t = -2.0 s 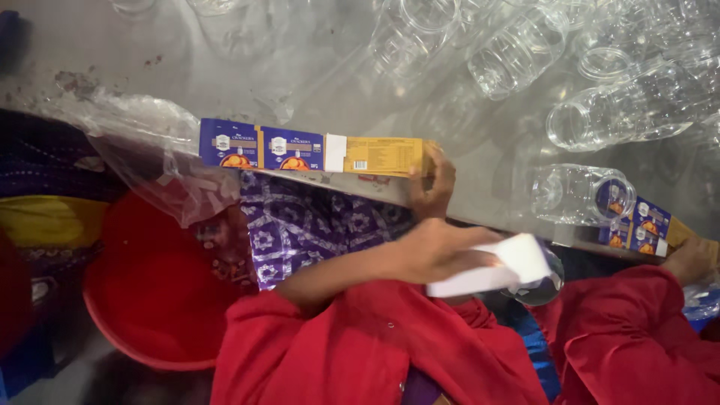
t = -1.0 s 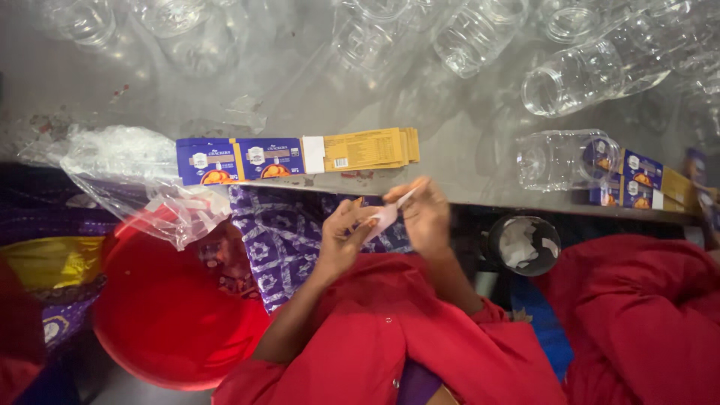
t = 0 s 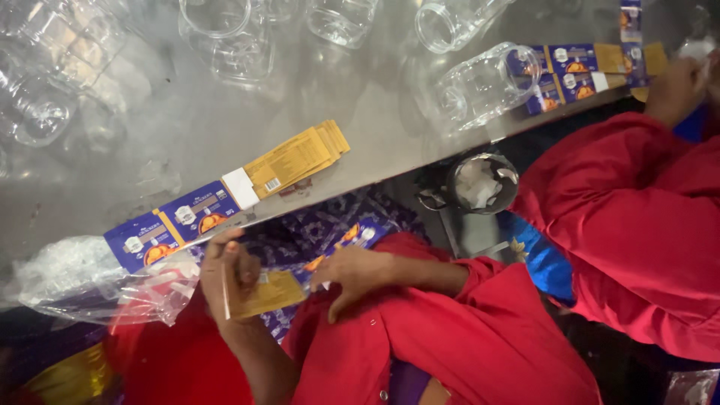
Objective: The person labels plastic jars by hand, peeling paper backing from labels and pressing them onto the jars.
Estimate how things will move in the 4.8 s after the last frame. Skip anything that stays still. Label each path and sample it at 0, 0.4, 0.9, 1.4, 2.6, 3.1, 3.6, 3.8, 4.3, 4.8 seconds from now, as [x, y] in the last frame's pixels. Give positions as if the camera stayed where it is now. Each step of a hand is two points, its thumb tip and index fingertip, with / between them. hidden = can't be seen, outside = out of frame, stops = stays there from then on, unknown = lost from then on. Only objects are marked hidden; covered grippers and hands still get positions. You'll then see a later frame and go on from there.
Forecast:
purple and yellow label: [304, 276] [295, 285] [334, 241] [340, 256] [439, 136] [412, 134] [354, 267] [362, 256] [319, 217] [327, 195]
clear plastic jar: [241, 51] [241, 51] [241, 51] [241, 51] [241, 51] [270, 147] [339, 259] [343, 260] [331, 217] [317, 198]
left hand: [232, 243]/[236, 233] [215, 269]/[223, 257] [322, 232]/[319, 220] [331, 235]/[330, 226] [336, 129]/[301, 95] [258, 146]/[226, 138] [322, 277]/[307, 252] [325, 285]/[308, 260] [291, 250]/[278, 235] [299, 233]/[284, 222]
right hand: [334, 314]/[321, 285] [365, 232]/[365, 225] [334, 216]/[328, 202] [329, 227]/[319, 217] [419, 133]/[416, 124] [435, 133]/[441, 130] [356, 234]/[352, 227] [360, 219]/[357, 212] [356, 183]/[345, 165] [327, 217]/[323, 212]

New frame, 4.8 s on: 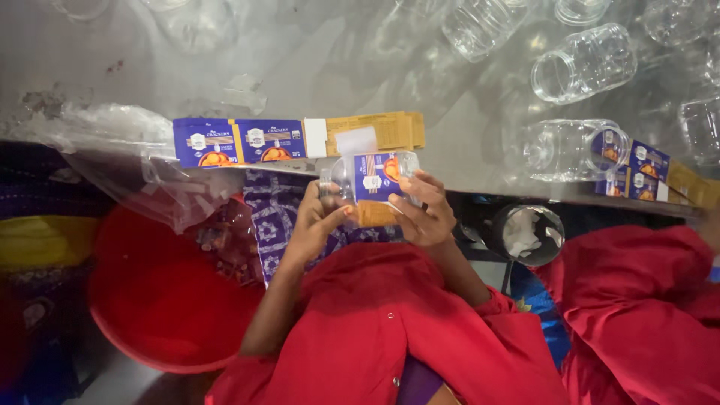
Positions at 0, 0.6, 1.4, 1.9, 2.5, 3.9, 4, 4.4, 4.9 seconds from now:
purple and yellow label: [377, 183] [376, 181] [215, 266] stops
clear plastic jar: [369, 182] [364, 181] [217, 258] stops
purple and yellow label: hidden [297, 137] [317, 217] [344, 216] [361, 225] [379, 237] [378, 241] [389, 231] [396, 174]
left hand: [349, 206]/[338, 189] [353, 212]/[333, 198] [357, 241]/[347, 222] [357, 232]/[360, 223] [332, 224]/[335, 214] [380, 221]/[382, 208] [382, 218]/[384, 209] [392, 220]/[394, 206] [396, 166]/[392, 153]
right hand: [390, 203]/[391, 197] [384, 201]/[403, 176] [372, 218]/[364, 205] [359, 226]/[357, 208] [349, 241]/[356, 217] [405, 210]/[403, 198] [391, 214]/[394, 202] [477, 203]/[480, 195] [506, 200]/[518, 200]

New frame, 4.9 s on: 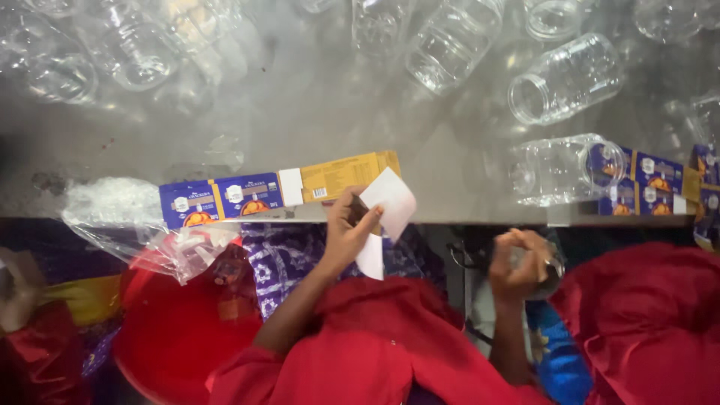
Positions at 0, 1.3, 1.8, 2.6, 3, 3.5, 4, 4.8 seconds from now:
purple and yellow label: [380, 216] [398, 255] [389, 292] [370, 213] [380, 216] [333, 250] [212, 288] [212, 288]
clear plastic jar: [379, 25] [361, 285] [366, 287] [357, 200] [368, 219] [320, 250] [214, 285] [214, 285]
left hand: [380, 208]/[375, 196] [337, 242]/[336, 248] [347, 307]/[332, 281] [329, 244]/[314, 236] [342, 259]/[327, 249] [297, 282]/[273, 269] [347, 205]/[342, 198] [357, 175]/[360, 168]
right hand: [499, 232]/[510, 232] [430, 239]/[431, 234] [403, 258]/[403, 250] [371, 247]/[374, 241] [365, 251]/[360, 243] [368, 228]/[370, 215] [421, 181]/[426, 172] [394, 191]/[400, 177]

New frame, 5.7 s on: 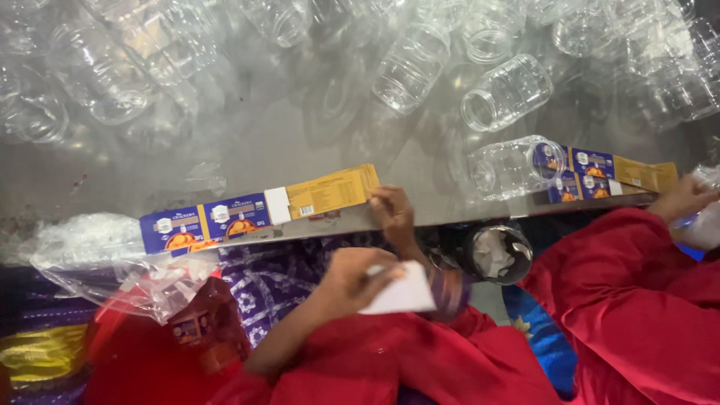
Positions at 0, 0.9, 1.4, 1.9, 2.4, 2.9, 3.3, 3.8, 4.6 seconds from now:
purple and yellow label: [407, 288] [330, 280] [323, 259] [336, 305] [329, 291] [365, 278] [379, 238] [465, 191] [455, 187]
clear plastic jar: [412, 68] [412, 68] [412, 68] [412, 68] [412, 68] [412, 68] [412, 68] [412, 68] [350, 237]
left hand: [397, 274]/[394, 264] [338, 264]/[339, 254] [300, 250]/[296, 247] [322, 275]/[314, 270] [341, 267]/[339, 256] [363, 264]/[361, 243] [375, 232]/[372, 217] [446, 166]/[441, 141] [355, 240]/[323, 187]
right hand: [377, 200]/[375, 193] [340, 255]/[336, 247] [336, 282]/[338, 259] [375, 245]/[370, 243] [336, 260]/[330, 241] [447, 219]/[436, 210] [481, 231]/[491, 221] [470, 197]/[470, 190] [469, 206]/[476, 205]

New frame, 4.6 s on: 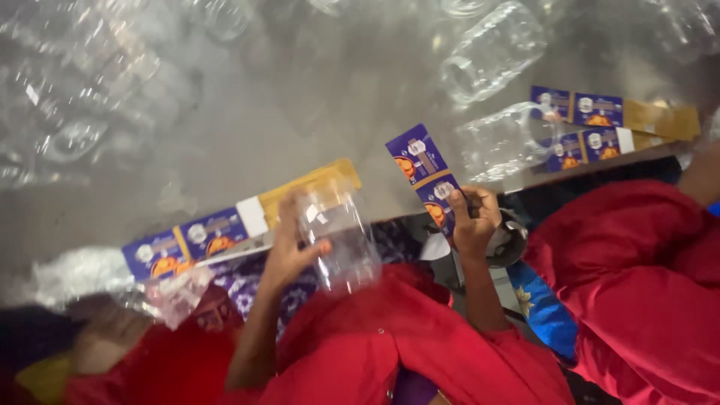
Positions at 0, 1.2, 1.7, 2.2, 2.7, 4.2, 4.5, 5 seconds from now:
purple and yellow label: [431, 186] [331, 278] [318, 209] [333, 208] [328, 202] [223, 140] stops
clear plastic jar: [338, 236] [349, 275] [337, 206] [332, 207] [318, 204] [215, 131] stops
purple and yellow label: hidden [240, 250] [240, 250] [240, 250] [240, 250] [333, 254] [336, 260] [340, 254]
left hand: [334, 248]/[297, 194] [317, 293]/[308, 248] [311, 243]/[288, 215] [308, 238]/[287, 213] [324, 248]/[293, 233] [335, 245]/[333, 237] [334, 247]/[332, 243] [319, 241]/[317, 237]
right hand: [456, 195]/[464, 192] [351, 268]/[341, 254] [386, 214]/[396, 220] [353, 244]/[346, 238] [347, 228]/[364, 189] [329, 254]/[327, 242] [332, 250]/[330, 240] [378, 233]/[379, 210]

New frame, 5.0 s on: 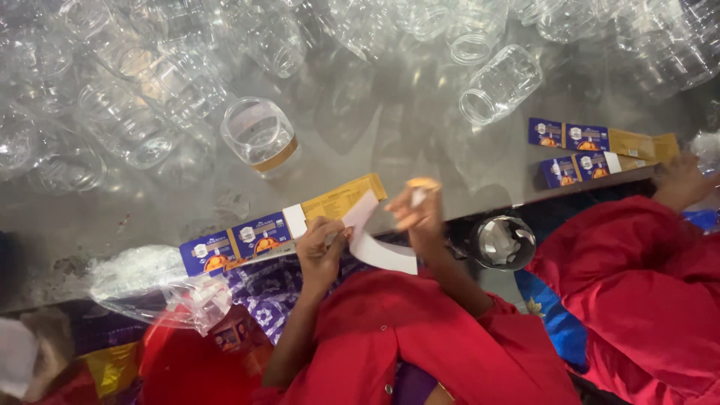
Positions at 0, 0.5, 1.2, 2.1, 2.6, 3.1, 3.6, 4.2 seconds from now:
purple and yellow label: [369, 239] [312, 269] [366, 281] [399, 248] [387, 230] [460, 180] [444, 186] [435, 183]
clear plastic jar: hidden hidden hidden hidden hidden hidden [166, 163] [195, 228]
left hand: [349, 230]/[347, 227] [217, 244]/[220, 230] [317, 248]/[323, 253] [396, 232]/[396, 218] [382, 221]/[377, 216] [266, 188]/[253, 177] [151, 109]/[111, 112] [173, 220]/[149, 231]
right hand: [402, 220]/[401, 204] [407, 226]/[410, 211] [392, 226]/[392, 230] [473, 196]/[463, 187] [474, 211]/[476, 208] [464, 180]/[461, 169] [453, 182]/[450, 178] [459, 186]/[466, 184]

